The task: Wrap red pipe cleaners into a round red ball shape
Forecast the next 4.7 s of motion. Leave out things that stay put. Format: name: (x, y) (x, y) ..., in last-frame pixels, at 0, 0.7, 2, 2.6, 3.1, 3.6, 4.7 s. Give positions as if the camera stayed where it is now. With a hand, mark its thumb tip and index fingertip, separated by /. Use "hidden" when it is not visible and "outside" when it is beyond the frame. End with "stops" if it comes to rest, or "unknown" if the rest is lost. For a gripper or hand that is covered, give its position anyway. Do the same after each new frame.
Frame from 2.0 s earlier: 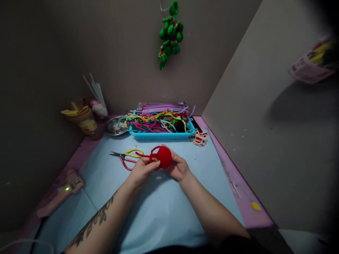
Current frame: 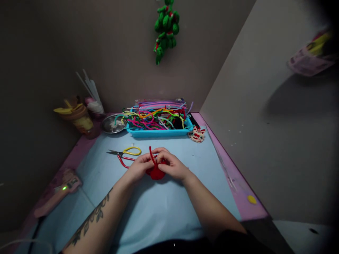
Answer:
red pipe cleaner ball: (156, 169) (157, 161) (156, 153) (160, 154) (162, 157) (162, 164) (158, 148)
left hand: (159, 163)/(157, 163) (158, 157)/(156, 161) (149, 150)/(152, 149) (154, 155)/(156, 155) (155, 155)/(153, 147) (154, 157)/(154, 153) (153, 153)/(151, 154)
right hand: (158, 166)/(158, 166) (160, 155)/(160, 155) (163, 150)/(158, 146) (168, 153)/(162, 143) (172, 156)/(162, 142) (173, 165)/(159, 147) (161, 151)/(159, 148)

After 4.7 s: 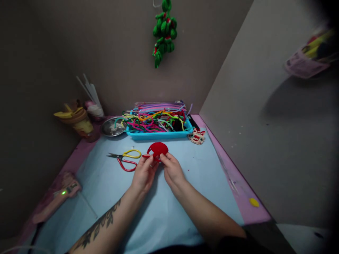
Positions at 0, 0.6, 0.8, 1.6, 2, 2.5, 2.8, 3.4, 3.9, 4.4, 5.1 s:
red pipe cleaner ball: (158, 151) (161, 152) (160, 151) (159, 153) (159, 152) (157, 153) (156, 153) (157, 151) (154, 150) (157, 150) (166, 207)
left hand: (153, 157)/(150, 157) (157, 161)/(157, 158) (156, 161)/(157, 158) (156, 163)/(160, 162) (154, 159)/(154, 159) (153, 158)/(154, 160) (151, 156)/(151, 159) (153, 155)/(153, 160) (149, 156)/(151, 159) (153, 159)/(155, 163) (151, 232)/(154, 229)
right hand: (160, 154)/(159, 151) (160, 156)/(162, 159) (160, 156)/(160, 159) (161, 155)/(163, 155) (162, 153)/(163, 154) (162, 153)/(162, 154) (163, 151)/(160, 153) unknown

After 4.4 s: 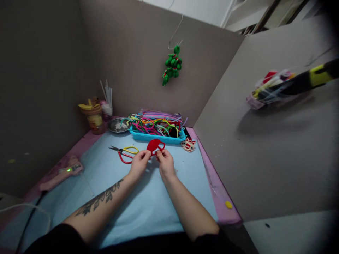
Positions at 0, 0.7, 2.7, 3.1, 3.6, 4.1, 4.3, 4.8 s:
red pipe cleaner ball: (155, 146) (158, 183) (150, 147) (153, 148) (154, 151) (157, 153) stops
left hand: (151, 152)/(151, 157) (144, 198)/(146, 198) (144, 152)/(147, 155) (147, 153)/(147, 157) (150, 155)/(150, 159) (154, 161)/(154, 165) (155, 163)/(156, 166) (155, 160)/(154, 163)
right hand: (158, 152)/(159, 155) (170, 183)/(170, 183) (164, 156)/(160, 157) (149, 171)/(147, 177) (156, 160)/(157, 155) (156, 161)/(154, 160) (156, 162)/(156, 160) (157, 160)/(158, 161)

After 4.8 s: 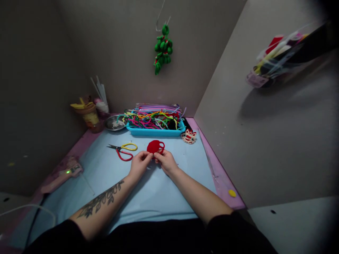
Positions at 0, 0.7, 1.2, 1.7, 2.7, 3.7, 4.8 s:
red pipe cleaner ball: (155, 147) (156, 146) (157, 146) (157, 145) (150, 146) (156, 147) (138, 148)
left hand: (152, 154)/(152, 157) (151, 153)/(151, 153) (149, 151)/(149, 151) (154, 154)/(151, 151) (148, 150)/(144, 150) (144, 144)/(151, 141) (126, 138)/(139, 134)
right hand: (154, 154)/(156, 155) (153, 155)/(153, 154) (153, 155)/(151, 154) (154, 154)/(152, 153) (157, 150)/(161, 145) (163, 147)/(165, 151) unknown

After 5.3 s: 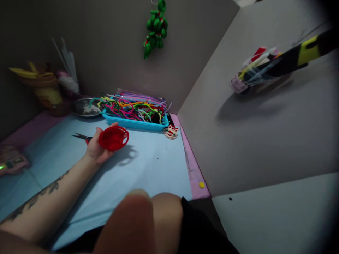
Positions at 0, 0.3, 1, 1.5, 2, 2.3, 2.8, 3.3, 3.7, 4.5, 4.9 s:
red pipe cleaner ball: (113, 138) (114, 133) (126, 141) (126, 145) (128, 147) (125, 145) (127, 142) (130, 139) (131, 149) (129, 147) (126, 140)
left hand: (96, 128)/(115, 125) (98, 127)/(114, 125) (119, 137)/(127, 136) (124, 139)/(131, 142) (127, 140)/(130, 143) (122, 137)/(128, 142) unknown

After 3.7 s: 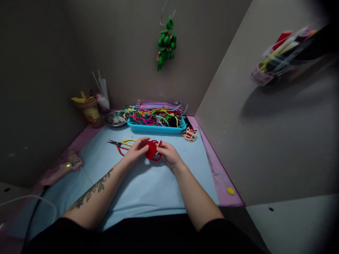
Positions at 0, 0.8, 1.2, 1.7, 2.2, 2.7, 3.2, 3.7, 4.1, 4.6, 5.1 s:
red pipe cleaner ball: (153, 150) (151, 149) (148, 142) (153, 146) (150, 149) (148, 150) (148, 148) stops
left hand: (149, 146)/(148, 139) (149, 147)/(148, 139) (147, 144)/(143, 136) (146, 144)/(144, 142) (148, 147)/(140, 145) (150, 147)/(141, 142) (151, 148)/(143, 141) stops
right hand: (156, 148)/(156, 149) (159, 144)/(158, 145) (158, 145)/(158, 144) (159, 146)/(162, 144) (155, 150)/(156, 149) (154, 152)/(155, 152) (154, 150)/(152, 147) (153, 151)/(152, 149) stops

